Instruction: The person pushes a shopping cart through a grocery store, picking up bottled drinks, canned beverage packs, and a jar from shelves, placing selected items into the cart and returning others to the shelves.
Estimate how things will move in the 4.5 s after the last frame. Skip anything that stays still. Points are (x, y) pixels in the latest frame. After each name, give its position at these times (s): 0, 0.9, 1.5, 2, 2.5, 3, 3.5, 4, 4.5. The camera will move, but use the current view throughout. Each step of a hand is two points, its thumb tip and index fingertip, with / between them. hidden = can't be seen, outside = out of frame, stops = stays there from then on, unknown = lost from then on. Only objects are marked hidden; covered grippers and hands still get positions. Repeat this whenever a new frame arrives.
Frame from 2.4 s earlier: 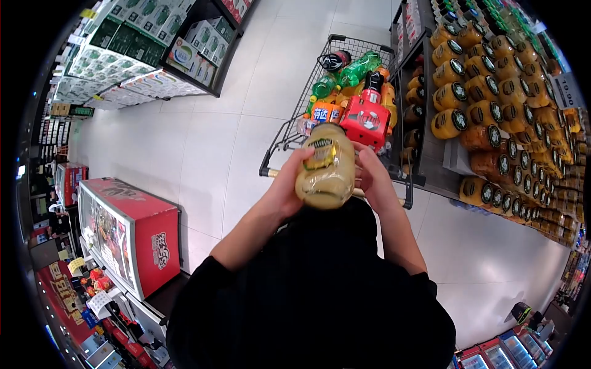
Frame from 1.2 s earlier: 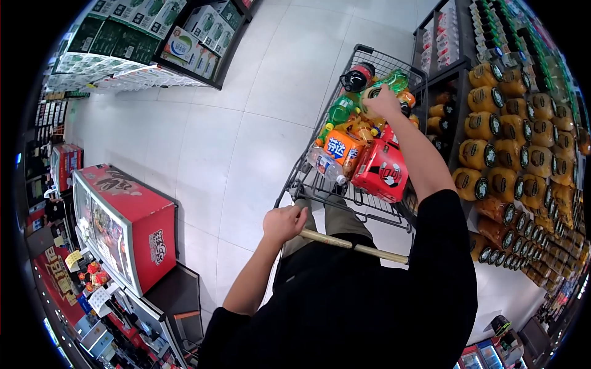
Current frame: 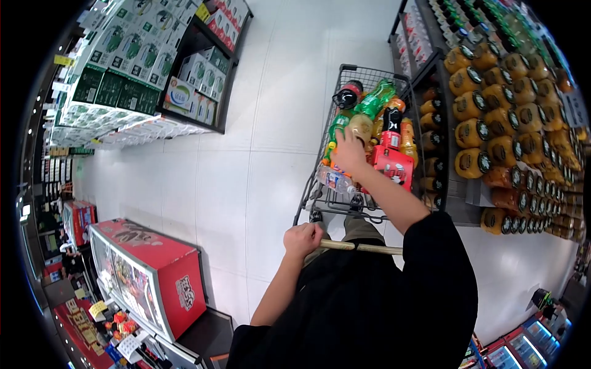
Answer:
wire shopping cart: (366, 152) (354, 194) (322, 242) (301, 283) (278, 292) (277, 295) (279, 293) (288, 300) (307, 301)
left hand: (317, 224)/(311, 233) (296, 226)/(291, 222) (255, 244)/(250, 238) (240, 272)/(233, 267) (223, 282)/(215, 272) (217, 275)/(209, 267) (218, 269)/(209, 260) (230, 265)/(223, 254) (235, 260)/(235, 254)
right hand: (336, 150)/(339, 131) (386, 243)/(388, 247) (328, 285)/(333, 287) (301, 315)/(302, 318) (249, 328)/(259, 331) (245, 325)/(250, 325) (242, 321)/(246, 323) (247, 314)/(249, 316) (253, 316)/(255, 320)

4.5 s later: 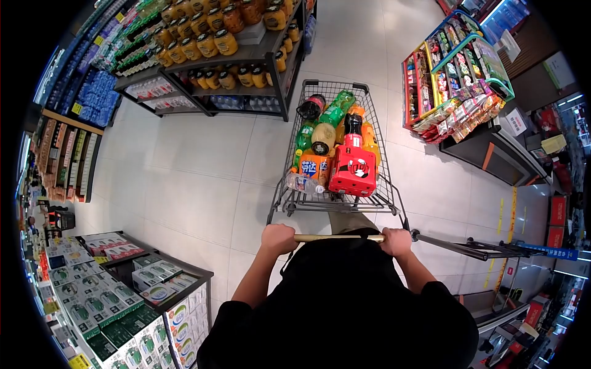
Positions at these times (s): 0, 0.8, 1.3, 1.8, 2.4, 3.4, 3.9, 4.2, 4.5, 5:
wire shopping cart: (336, 155) (380, 72) (377, 36) (378, 16) (379, 2) outside outside outside outside outside
left hand: (291, 240)/(287, 240) (352, 120)/(343, 122) (344, 61)/(339, 62) (357, 35)/(352, 37) (368, 15)/(363, 17) outside outside outside outside outside
right hand: (379, 238)/(386, 237) (419, 129)/(422, 131) (408, 81)/(410, 84) (409, 51)/(413, 56) (410, 29)/(413, 32) outside outside outside outside outside

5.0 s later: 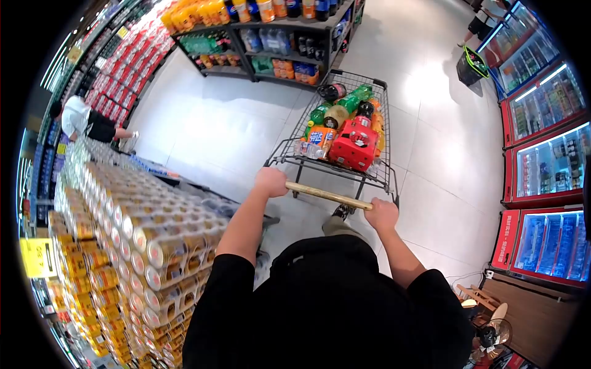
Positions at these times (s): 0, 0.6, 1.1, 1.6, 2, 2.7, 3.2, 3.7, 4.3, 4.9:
wire shopping cart: (342, 135) (359, 74) (366, 44) (380, 27) (381, 16) (386, 2) outside outside outside outside
large black-capped cola bottle: (332, 92) (332, 92) (332, 92) (332, 92) (332, 92) (332, 92) (332, 92) (332, 92) (332, 92) outside
left hand: (283, 187)/(278, 186) (303, 118)/(297, 118) (327, 78)/(322, 80) (349, 53)/(344, 54) (358, 35)/(353, 36) (369, 11)/(368, 13) (383, 6)/(382, 8) outside/(388, 1) outside outside
right hand: (369, 205)/(374, 208) (381, 135)/(386, 139) (397, 101)/(400, 102) (409, 70)/(412, 71) (411, 52)/(413, 53) (413, 30)/(416, 31) (421, 21)/(423, 22) (424, 14)/(424, 15) outside outside

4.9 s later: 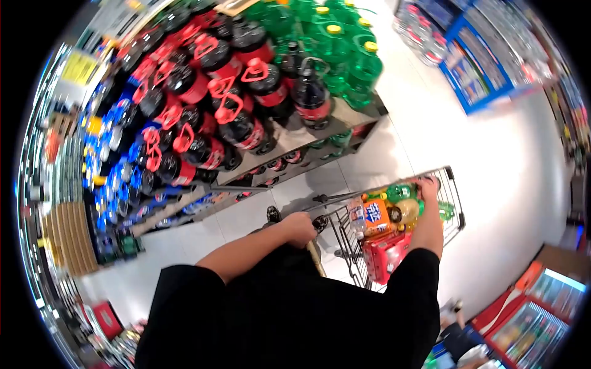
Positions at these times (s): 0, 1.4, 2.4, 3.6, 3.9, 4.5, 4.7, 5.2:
wire shopping cart: (388, 231) (309, 272) stops
large black-capped cola bottle: (425, 187) (230, 274) (159, 187) (197, 208) (219, 247) (276, 157) (260, 129) (278, 119)
left hand: (300, 241)/(300, 238) (249, 294)/(293, 244) (141, 176)/(196, 192) (207, 267)/(186, 184) (241, 260)/(236, 202) (288, 184)/(274, 159) (291, 165)/(295, 167) (290, 142)/(298, 141)
right hand: (417, 181)/(417, 182) (258, 183)/(286, 206) (182, 264)/(200, 208) (202, 249)/(240, 185) (212, 281)/(258, 210) (258, 172)/(273, 147) (257, 142)/(270, 125) (258, 131)/(287, 99)

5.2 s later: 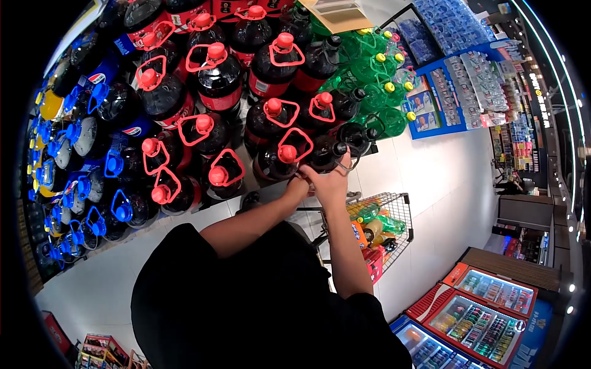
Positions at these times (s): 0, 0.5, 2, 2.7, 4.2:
wire shopping cart: (369, 238) (369, 238) (369, 238) (378, 253) (436, 214)
left hand: (312, 175)/(318, 175) (318, 173)/(319, 171) (337, 265)/(336, 256) (344, 268)/(327, 260) (434, 203)/(428, 200)
right hand: (304, 169)/(343, 145) (332, 158)/(356, 144) (355, 256)/(365, 246) (358, 307)/(352, 312) (428, 247)/(422, 251)

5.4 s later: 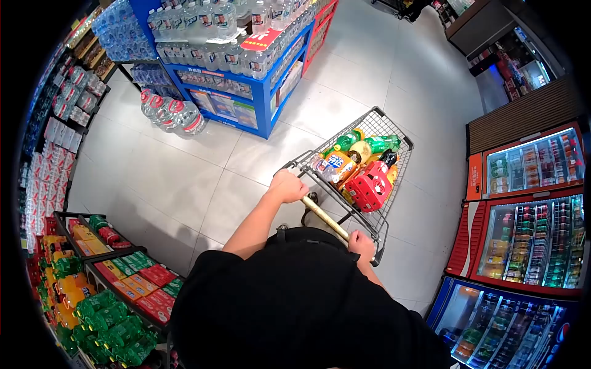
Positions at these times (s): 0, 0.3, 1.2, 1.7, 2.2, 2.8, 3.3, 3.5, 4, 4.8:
wire shopping cart: (355, 175) (364, 149) (361, 98) (345, 87) (329, 67) (327, 53) (342, 51) (345, 51) (344, 48) (332, 8)
clear drink bottle with blue label: (323, 168) (323, 168) (323, 168) (323, 168) (323, 168) (308, 103) (301, 98) (300, 95) (305, 85) (303, 51)
left hand: (304, 187)/(292, 193) (320, 176)/(306, 183) (326, 123)/(313, 134) (311, 111)/(301, 120) (306, 97)/(294, 106) (304, 84)/(293, 94) (309, 80)/(297, 87) (311, 78)/(299, 85) (314, 73)/(305, 79) (303, 17)/(294, 11)
right hand: (356, 231)/(355, 238) (375, 210)/(375, 218) (375, 151)/(378, 162) (363, 136)/(367, 145) (342, 104)/(346, 110) (311, 80)/(322, 83) (310, 77)/(322, 80) (311, 73)/(320, 77) (314, 56)/(321, 58) (312, 4)/(314, 4)

